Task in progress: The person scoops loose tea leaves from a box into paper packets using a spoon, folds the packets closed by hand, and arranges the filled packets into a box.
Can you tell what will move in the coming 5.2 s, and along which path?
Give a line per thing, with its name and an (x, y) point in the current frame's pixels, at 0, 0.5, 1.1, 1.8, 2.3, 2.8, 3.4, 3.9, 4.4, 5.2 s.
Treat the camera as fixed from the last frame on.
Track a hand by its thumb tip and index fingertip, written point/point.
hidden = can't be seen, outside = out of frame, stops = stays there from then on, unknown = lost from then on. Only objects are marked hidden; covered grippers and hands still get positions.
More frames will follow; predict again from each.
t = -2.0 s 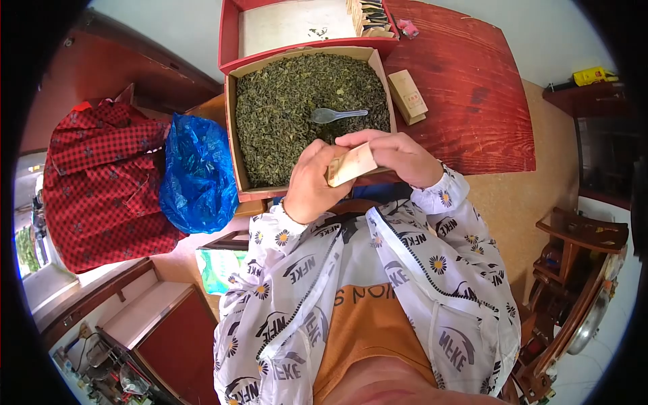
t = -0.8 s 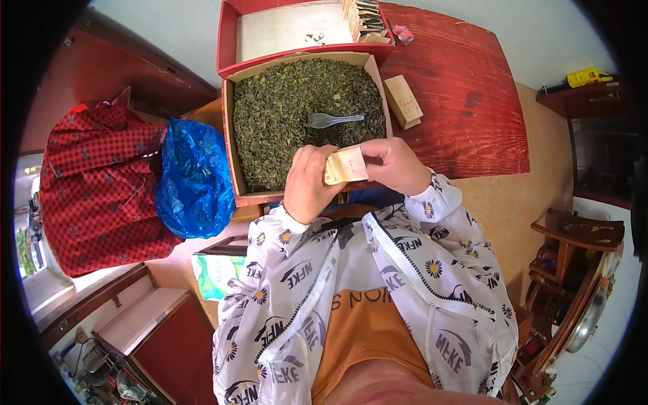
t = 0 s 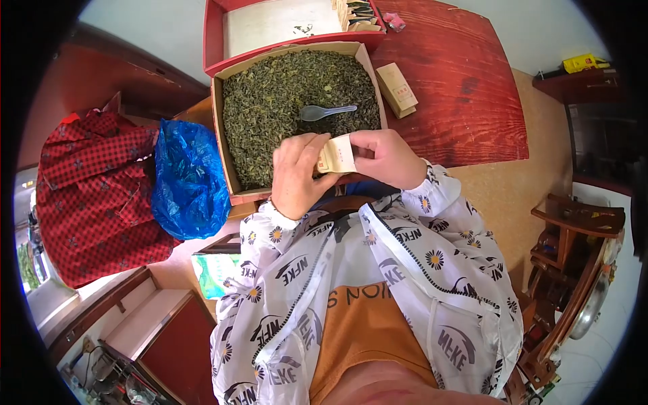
tan paper tea packet: (336, 155) (329, 158) (332, 151) (330, 157) (321, 153) (296, 150) (287, 147) (291, 144) (298, 135) (294, 133)
translucent plastic spoon: (324, 111) (324, 111) (324, 111) (324, 111) (324, 111) (322, 111) (322, 100) (326, 122) (342, 100) (331, 97)
left hand: (332, 170)/(327, 137) (320, 163)/(319, 150) (331, 177)/(318, 140) (334, 175)/(325, 136) (329, 171)/(318, 138) (314, 169)/(290, 137) (304, 162)/(279, 134) (310, 158)/(283, 129) (313, 151)/(288, 123) (310, 147)/(283, 124)
right hand: (353, 161)/(336, 147) (353, 159)/(336, 150) (336, 152)/(328, 152) (332, 186)/(324, 165) (337, 166)/(331, 151) (344, 110)/(346, 104) (328, 106)/(325, 98) (331, 117)/(332, 120) (360, 86)/(352, 92) (346, 105)/(341, 96)

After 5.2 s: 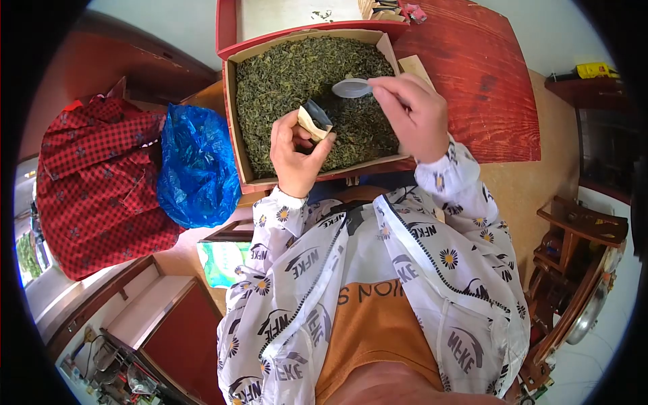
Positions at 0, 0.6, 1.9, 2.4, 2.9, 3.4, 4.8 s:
tan paper tea packet: (314, 122) (315, 124) (315, 123) (318, 123) (319, 124) (315, 120) (363, 125)
translucent plastic spoon: (360, 87) (364, 110) (353, 118) (363, 95) (329, 118) (326, 117) hidden
left hand: (330, 137)/(304, 111) (330, 140)/(303, 112) (329, 138)/(303, 112) (332, 139)/(306, 111) (332, 138)/(308, 111) (331, 136)/(308, 112) (376, 149)/(378, 128)
right hand: (374, 96)/(370, 87) (372, 99)/(366, 103) (358, 114)/(355, 113) (387, 81)/(375, 86) (344, 139)/(339, 131) (344, 138)/(333, 133) (383, 117)/(381, 114)

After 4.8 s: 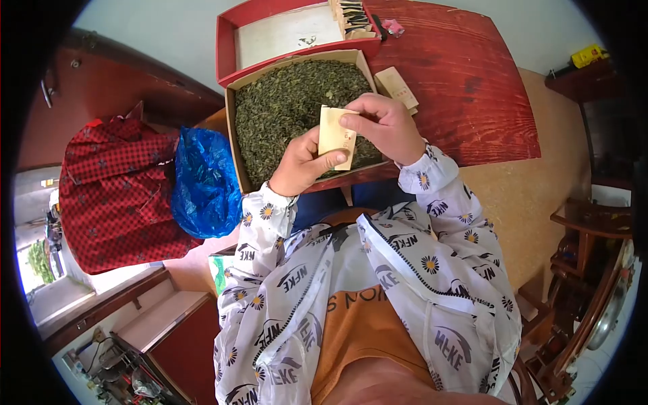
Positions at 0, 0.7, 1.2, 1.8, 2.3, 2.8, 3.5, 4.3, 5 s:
tan paper tea packet: (337, 137) (405, 87) (378, 30) (357, 38) (364, 43) stops
left hand: (344, 155)/(348, 137) (390, 113)/(383, 63) (351, 36)/(343, 33) (347, 39)/(343, 36) (345, 41)/(339, 34) (345, 33)/(345, 33) (358, 46)/(361, 35) (363, 53)/(366, 43) (362, 47)/(352, 23)
right hand: (344, 124)/(344, 123) (406, 85)/(404, 82) (387, 29)/(386, 19) (367, 32)/(365, 27) (385, 49)/(383, 36) (437, 120)/(436, 111) (431, 126)/(430, 120) stops

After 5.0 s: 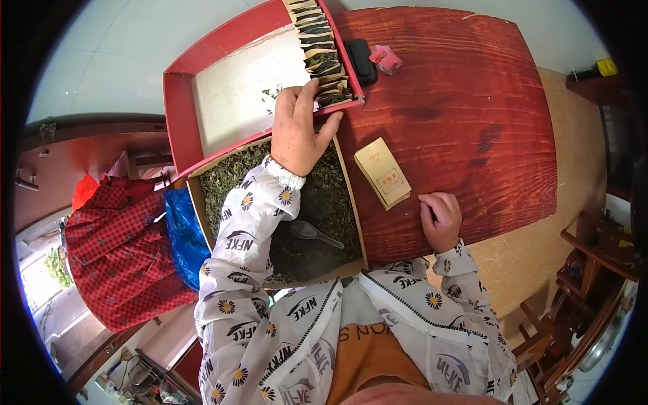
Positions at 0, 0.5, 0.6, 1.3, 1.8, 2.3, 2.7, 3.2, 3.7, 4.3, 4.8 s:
left hand: (333, 115)/(313, 80) (336, 118)/(323, 90) (335, 116)/(321, 89) (337, 105)/(313, 69) (341, 86)/(305, 52) (332, 70)/(300, 44) (329, 62)/(306, 40) (330, 61)/(306, 38) (326, 53)/(301, 28) (322, 43)/(299, 20) (315, 35)/(294, 18)

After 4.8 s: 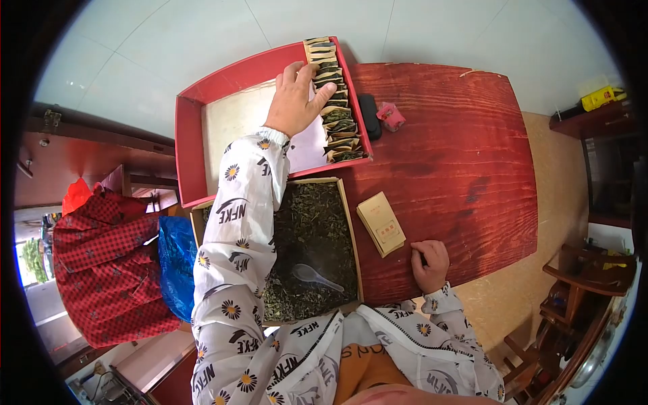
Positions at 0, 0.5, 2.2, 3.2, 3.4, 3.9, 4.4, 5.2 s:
left hand: (333, 88)/(314, 66) (334, 83)/(319, 66) (339, 71)/(320, 53) (302, 38)/(306, 33) (306, 37)/(309, 36) (306, 40)/(305, 40) (308, 43)/(309, 42) (310, 46)/(309, 43)

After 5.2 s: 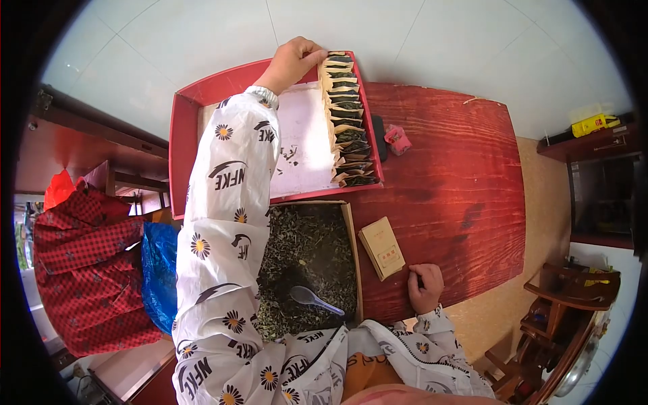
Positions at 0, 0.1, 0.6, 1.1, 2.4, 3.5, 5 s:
left hand: (325, 58)/(323, 54) (327, 59)/(323, 55) (327, 65)/(326, 55) (324, 70)/(325, 53) (335, 73)/(327, 52) (327, 94)/(324, 66) (336, 105)/(329, 91)

